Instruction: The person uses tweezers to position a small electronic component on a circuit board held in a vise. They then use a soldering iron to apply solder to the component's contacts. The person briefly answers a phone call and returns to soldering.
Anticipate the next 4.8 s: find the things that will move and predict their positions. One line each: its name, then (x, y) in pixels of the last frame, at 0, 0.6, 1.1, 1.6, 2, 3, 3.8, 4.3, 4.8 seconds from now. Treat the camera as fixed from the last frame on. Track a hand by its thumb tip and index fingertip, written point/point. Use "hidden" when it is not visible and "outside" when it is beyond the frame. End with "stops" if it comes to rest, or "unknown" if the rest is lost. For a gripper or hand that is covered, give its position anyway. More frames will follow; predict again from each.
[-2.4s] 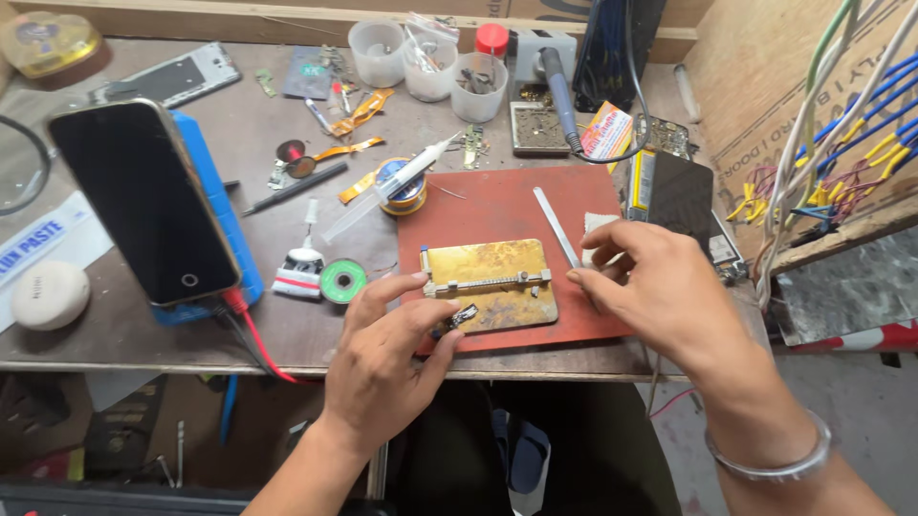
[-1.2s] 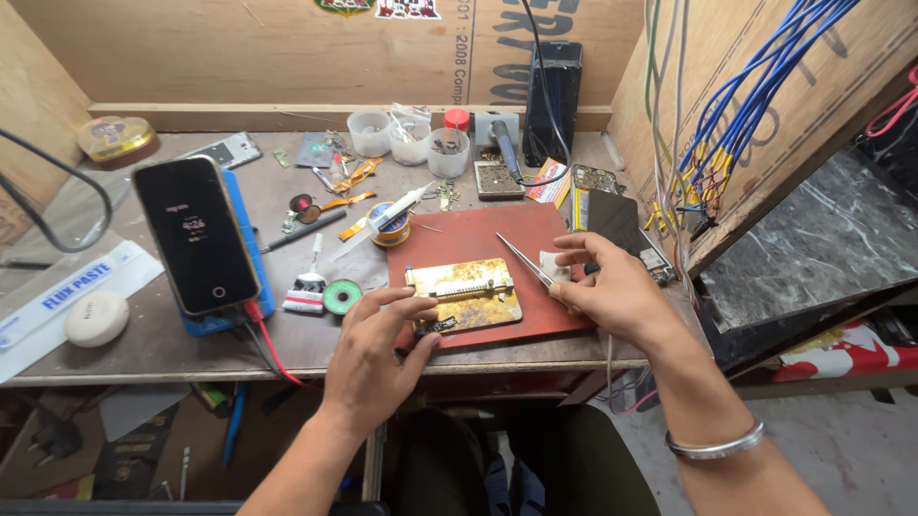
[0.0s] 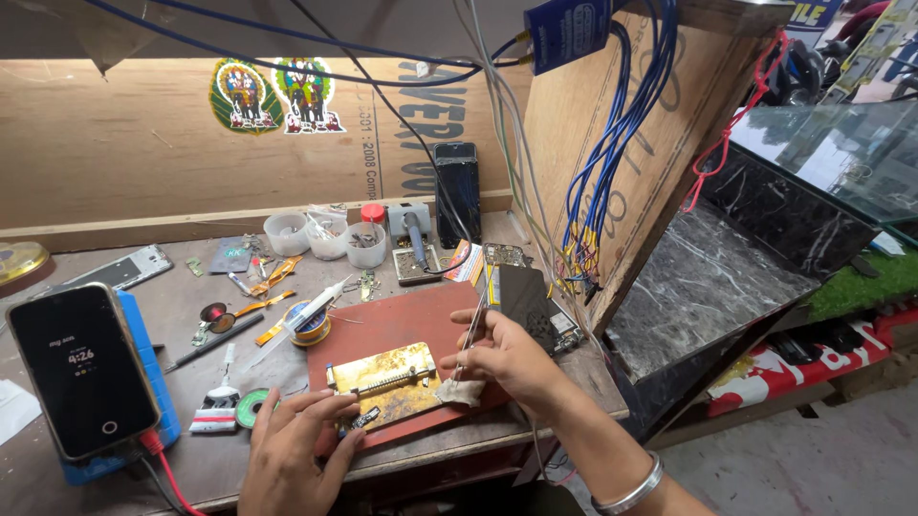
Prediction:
metal tweezers: (472, 333) (501, 333) (485, 403) (478, 405) (499, 401) (473, 417) (458, 418) (469, 410) (472, 410)
small black circuit board: (360, 420) (367, 416) (369, 422) (371, 421) (371, 421) (367, 409) (366, 406) (370, 405) (376, 403)
left hand: (356, 437)/(346, 399) (356, 441)/(342, 405) (350, 456)/(336, 419) (352, 457)/(340, 430) (366, 444)/(351, 416) (363, 428)/(350, 412) (361, 422)/(349, 407) (367, 420)/(352, 403) (371, 420)/(363, 401)
right hand: (456, 356)/(454, 318) (467, 353)/(465, 343) (457, 405)/(463, 396) (452, 406)/(450, 393) (458, 400)/(461, 381) (437, 418)/(438, 399) (423, 419)/(424, 400) (432, 406)/(434, 392) (436, 407)/(439, 394)

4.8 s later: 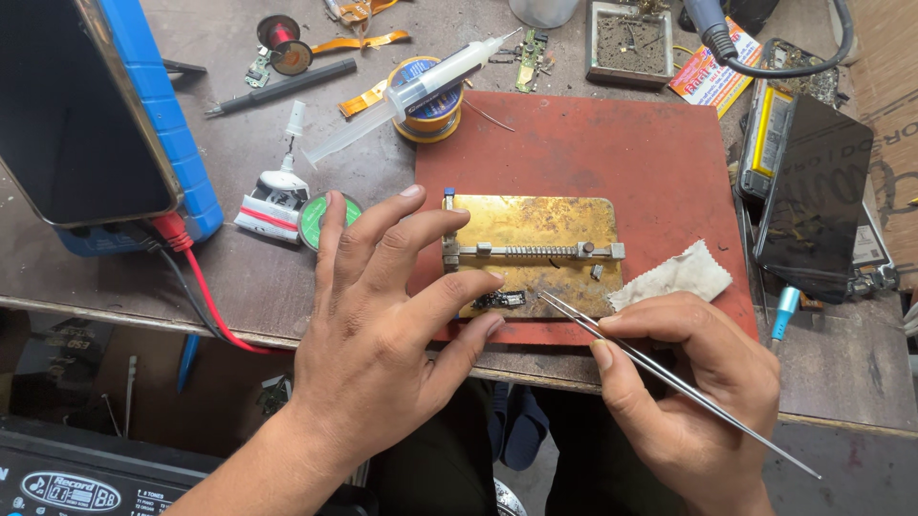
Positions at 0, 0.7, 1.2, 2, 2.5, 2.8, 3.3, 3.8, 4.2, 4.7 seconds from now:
metal tweezers: (677, 383) (680, 385) (641, 339) (689, 362) (682, 357) (681, 355) (689, 379) (692, 389) (680, 364) (676, 363)
left hand: (493, 328)/(487, 292) (489, 329)/(481, 291) (492, 335)/(471, 303) (187, 226)/(18, 157) (134, 211)/outside (166, 233)/outside (306, 304)/(151, 198) (534, 359)/(522, 335) (507, 346)/(497, 335) (508, 341)/(493, 333)
right hand: (603, 341)/(617, 324) (606, 343)/(618, 328) (612, 320)/(625, 305) (618, 333)/(628, 311) (615, 328)/(626, 307) (613, 327)/(625, 306) (621, 347)/(628, 327) (624, 352)/(635, 332) (630, 339)/(645, 316) (625, 332)/(640, 317)

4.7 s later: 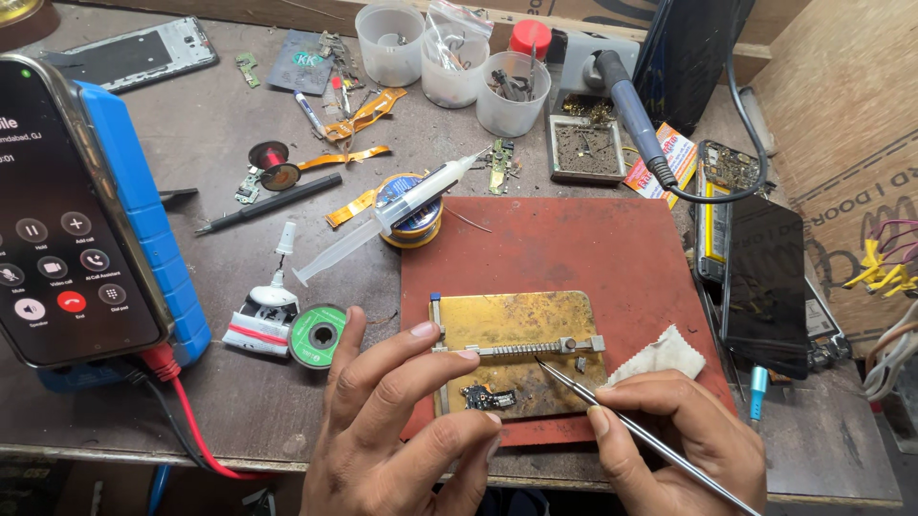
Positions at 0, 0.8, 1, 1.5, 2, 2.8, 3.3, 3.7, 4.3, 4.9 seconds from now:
metal tweezers: (648, 439) (623, 481) (620, 483) (607, 488) (609, 488) (605, 496) (605, 500) (595, 494) stops
left hand: (495, 435)/(480, 430) (498, 426)/(495, 402) (497, 430)/(489, 412) (495, 429)/(483, 423) (490, 424)/(478, 421) (495, 429)/(488, 423) (487, 433)/(498, 431) (492, 423)/(484, 420) (494, 423)/(480, 423) (497, 429)/(487, 422)
right hand: (600, 411)/(611, 396) (580, 461)/(591, 439) (578, 462)/(590, 440) (566, 470)/(584, 450) (572, 475)/(596, 452) (560, 471)/(580, 454) (566, 482)/(585, 466) (559, 479)/(584, 457) stops

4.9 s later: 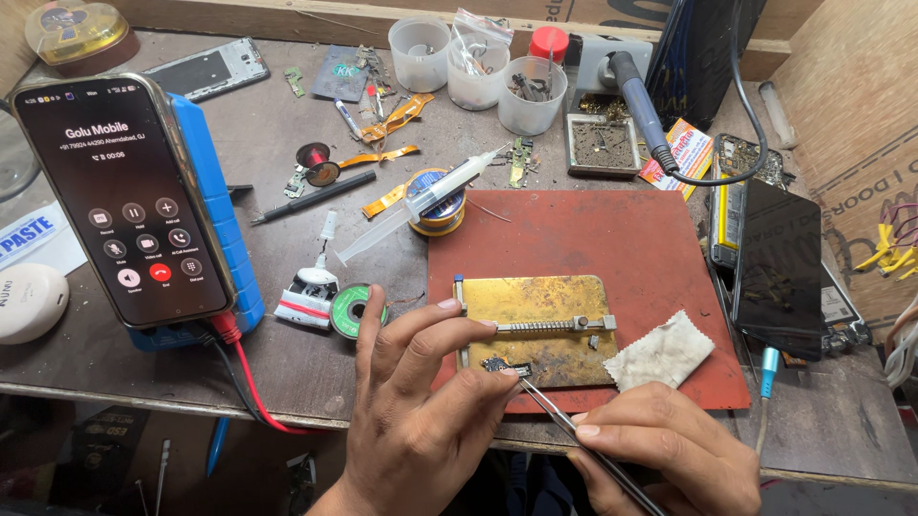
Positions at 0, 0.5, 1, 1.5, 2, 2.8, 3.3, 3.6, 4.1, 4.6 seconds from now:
metal tweezers: (595, 453) (597, 458) (592, 456) (613, 470) (623, 475) (639, 480) (673, 464) (672, 467) (675, 444) (687, 428)
small black circuit board: (506, 367) (507, 367) (507, 368) (506, 373) (502, 378) (522, 390) (517, 379) stops
left hand: (513, 395)/(504, 387) (517, 393)/(503, 391) (501, 401)/(514, 392) (504, 404)/(518, 392) (495, 401)/(507, 401) (511, 401)/(508, 392) (507, 405)/(498, 394) (495, 406)/(486, 395) (499, 409)/(485, 409) (502, 407)/(486, 411)
right hand: (568, 444)/(590, 420) (567, 444)/(583, 425) (564, 447)/(582, 426) (573, 449)/(584, 431) (580, 452)/(584, 437) (592, 477)/(594, 451) (622, 457)/(629, 432) (624, 459)/(630, 434) (626, 426)/(629, 406) (638, 413)/(637, 389)

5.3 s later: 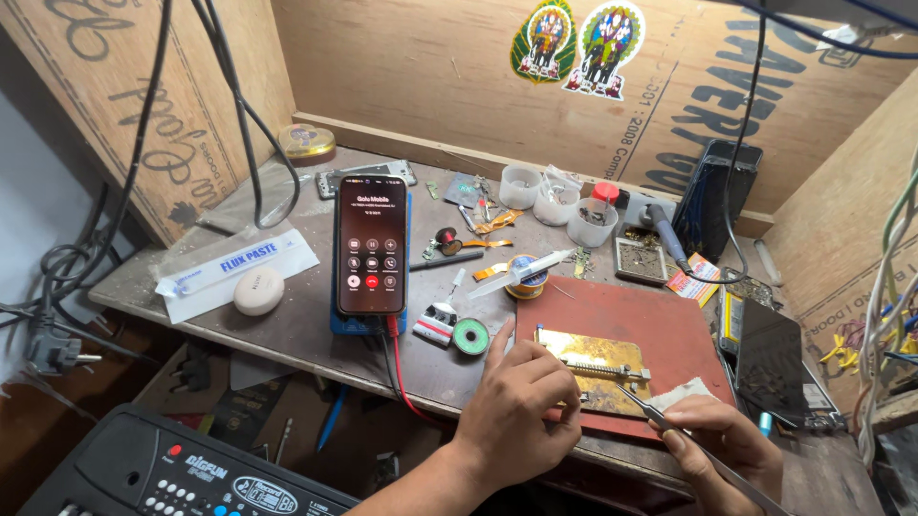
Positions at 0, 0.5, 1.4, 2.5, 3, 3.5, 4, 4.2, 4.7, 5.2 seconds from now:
metal tweezers: (703, 453) (701, 442) hidden hidden hidden hidden (728, 429) (721, 422) stops
left hand: (570, 415)/(562, 411) (566, 410)/(558, 406) (564, 403)/(562, 400) (555, 415)/(553, 413) (547, 414)/(544, 412) (551, 414)/(551, 411) (554, 416)/(560, 409) (555, 411)/(555, 405) (551, 406)/(556, 388) (554, 406)/(561, 392)
right hand: (670, 438)/(672, 420) (668, 422)/(666, 396) (831, 474)/(872, 463) unknown

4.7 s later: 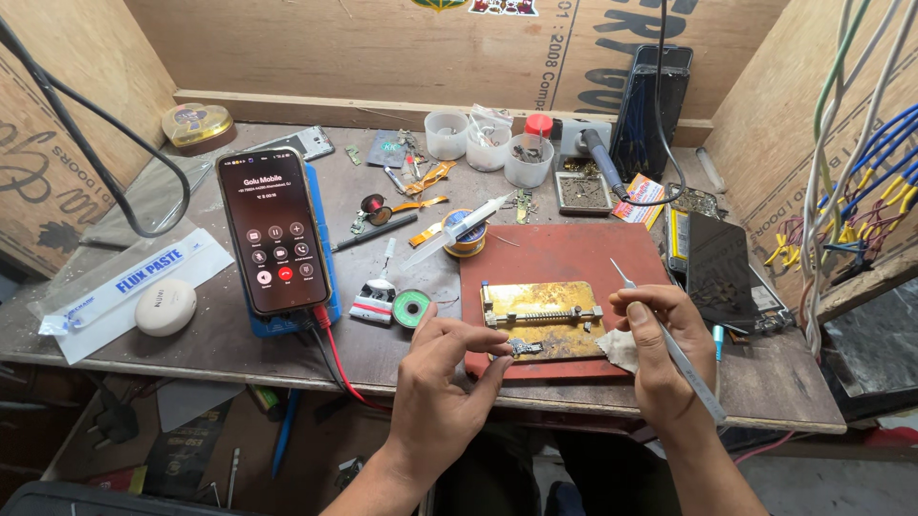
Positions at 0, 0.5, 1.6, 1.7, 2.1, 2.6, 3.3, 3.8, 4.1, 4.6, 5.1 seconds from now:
metal tweezers: (667, 341) (668, 340) (675, 322) stops
right hand: (637, 309)/(625, 297) (633, 310)/(627, 295) (623, 315)/(613, 308) stops

